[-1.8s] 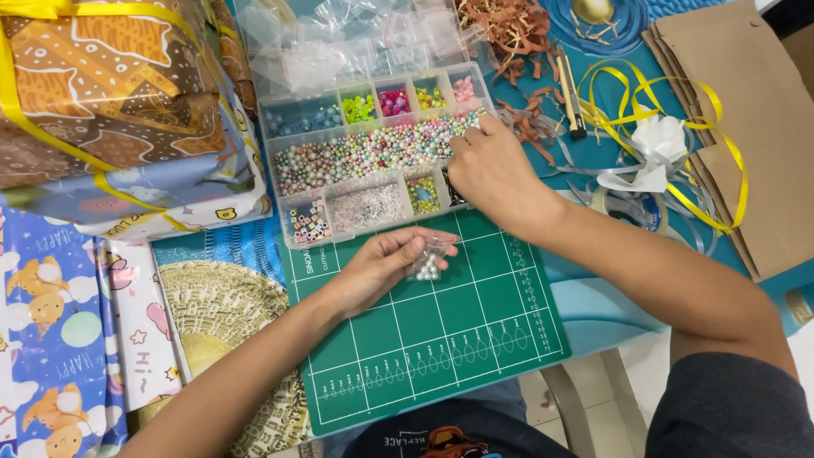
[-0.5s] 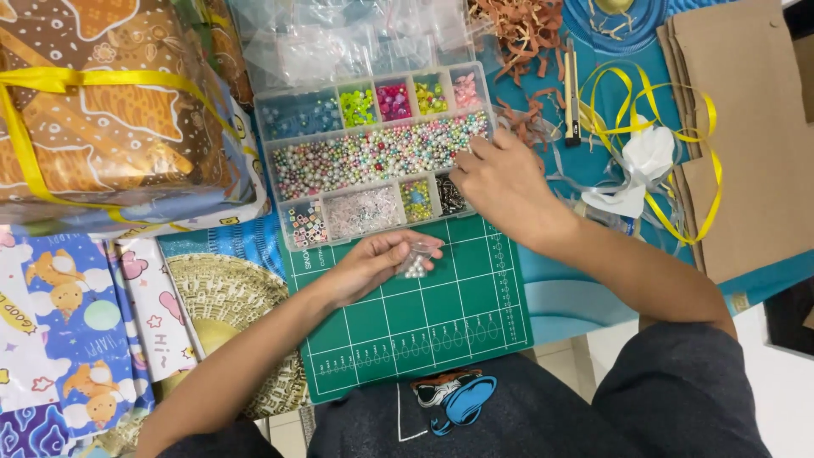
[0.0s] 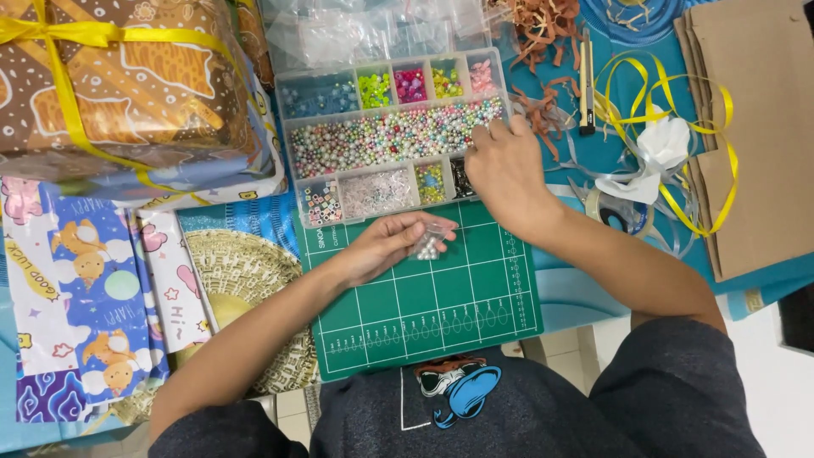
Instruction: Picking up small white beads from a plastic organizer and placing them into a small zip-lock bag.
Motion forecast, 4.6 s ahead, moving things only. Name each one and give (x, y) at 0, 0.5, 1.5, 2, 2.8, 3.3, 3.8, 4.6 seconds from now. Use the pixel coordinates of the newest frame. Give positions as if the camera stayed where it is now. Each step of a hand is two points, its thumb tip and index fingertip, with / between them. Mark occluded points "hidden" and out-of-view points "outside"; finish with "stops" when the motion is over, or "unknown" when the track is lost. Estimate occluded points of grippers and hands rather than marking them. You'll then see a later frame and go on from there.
right hand: (477, 150)/(484, 162) (473, 164)/(478, 157) (480, 155)/(480, 163) (475, 173)/(479, 169) (467, 176)/(472, 164) (489, 170)/(494, 167) (473, 176)/(478, 161) (463, 177)/(472, 185)

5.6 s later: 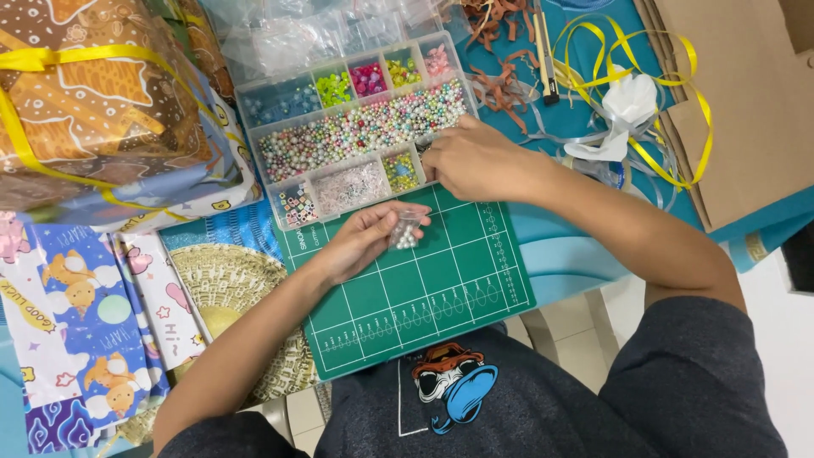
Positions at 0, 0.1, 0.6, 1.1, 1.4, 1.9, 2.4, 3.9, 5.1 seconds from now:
right hand: (435, 171)/(438, 176) (431, 173)/(438, 175) (437, 162)/(439, 163) (439, 170)/(457, 188) (429, 195)/(442, 177) (435, 187)/(434, 174) (445, 189)/(434, 177) (448, 142)/(442, 132) (417, 118)/(400, 106)

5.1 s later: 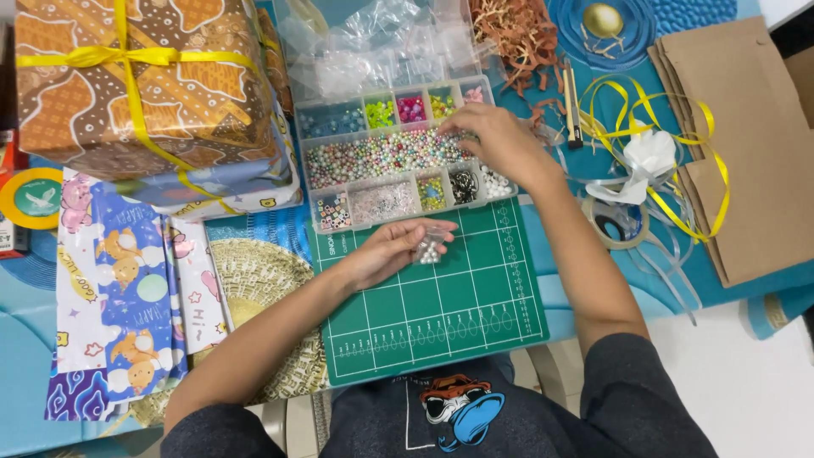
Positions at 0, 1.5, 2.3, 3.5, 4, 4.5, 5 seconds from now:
right hand: (455, 145)/(442, 133) (432, 218)/(430, 202) (448, 182)/(429, 170) (438, 131)/(422, 126) (442, 200)/(434, 188) (432, 229)/(425, 223) (434, 226)/(420, 223)

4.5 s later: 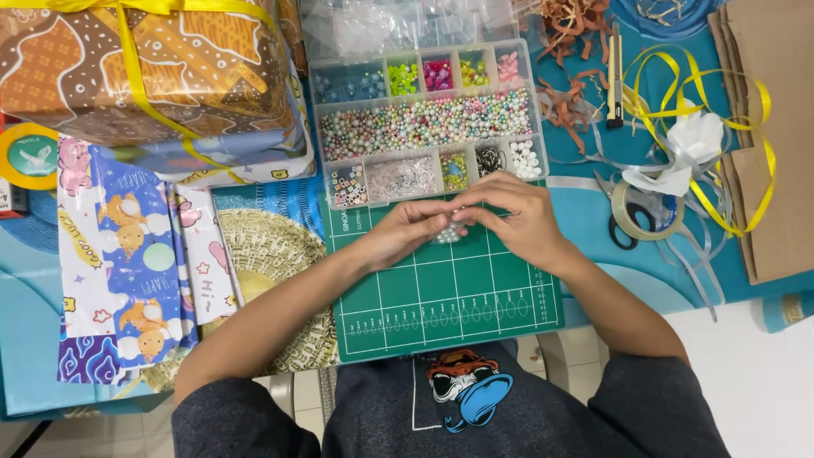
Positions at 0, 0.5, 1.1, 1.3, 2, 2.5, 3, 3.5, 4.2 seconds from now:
right hand: (456, 212)/(449, 205) (460, 210)/(445, 205) (501, 159)/(478, 142) (478, 134)/(463, 123) (433, 138)/(422, 135) (445, 130)/(440, 111) (467, 203)/(457, 195) (482, 123)/(476, 119) (464, 210)/(462, 199)

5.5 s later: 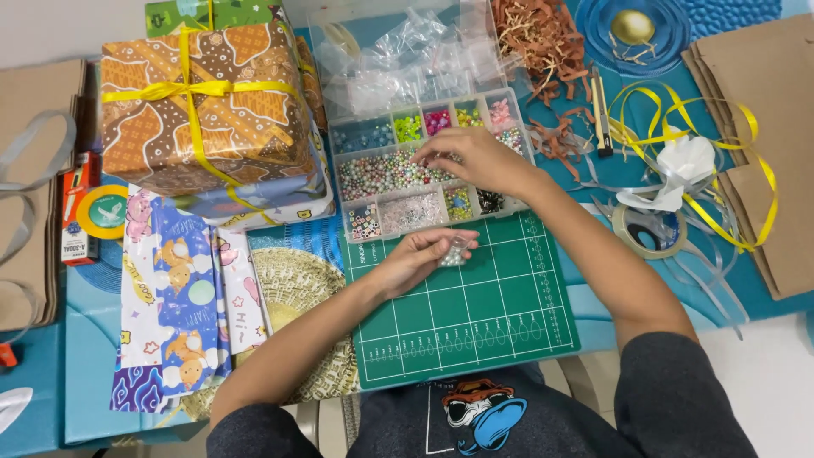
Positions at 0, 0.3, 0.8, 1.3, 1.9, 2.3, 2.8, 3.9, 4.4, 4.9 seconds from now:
right hand: (432, 165)/(418, 160) (423, 173)/(409, 168) (425, 163)/(421, 158) (429, 161)/(426, 154) (426, 172)/(419, 167) (421, 165)/(418, 156) (423, 160)/(416, 157) (448, 202)/(442, 189) (470, 239)/(458, 229) (469, 249)/(450, 235)

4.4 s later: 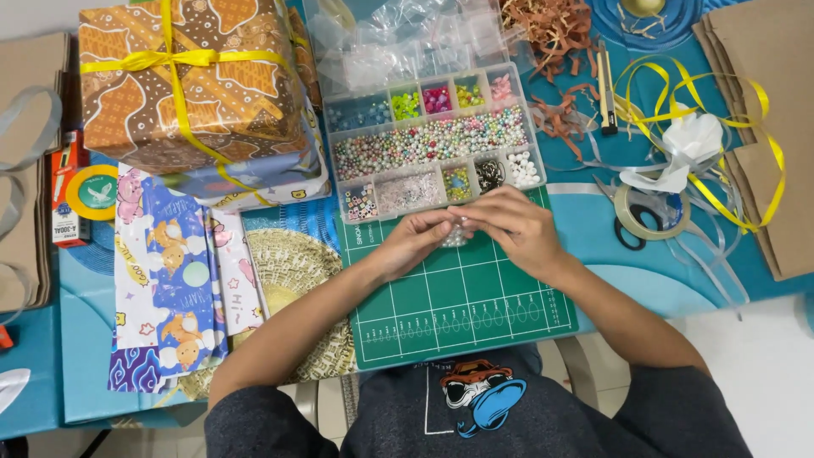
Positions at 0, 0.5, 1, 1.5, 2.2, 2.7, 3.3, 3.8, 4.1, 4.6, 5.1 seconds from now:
small clear zip-lock bag of white beads: (455, 234) (454, 235) (452, 236) (453, 238) (510, 223) (497, 263) (487, 241) (488, 244) (486, 243) (513, 206) (525, 197)
left hand: (456, 223)/(470, 217) (455, 221)/(468, 215) (453, 224)/(469, 214) (458, 227)/(472, 216) (461, 232)/(470, 205) (450, 229)/(462, 221) (450, 226)/(461, 225) (482, 266)/(479, 222) (482, 266)/(475, 215) (479, 260)/(475, 219) (474, 255)/(480, 221)
right hand: (468, 220)/(456, 208) (467, 230)/(447, 214) (463, 230)/(468, 216) (461, 238)/(468, 226) (513, 240)/(524, 236) (499, 251)/(502, 236) (521, 197)/(521, 186) (499, 247)/(499, 234) (497, 238)/(497, 220) (527, 202)/(533, 199) (532, 184)/(528, 173)

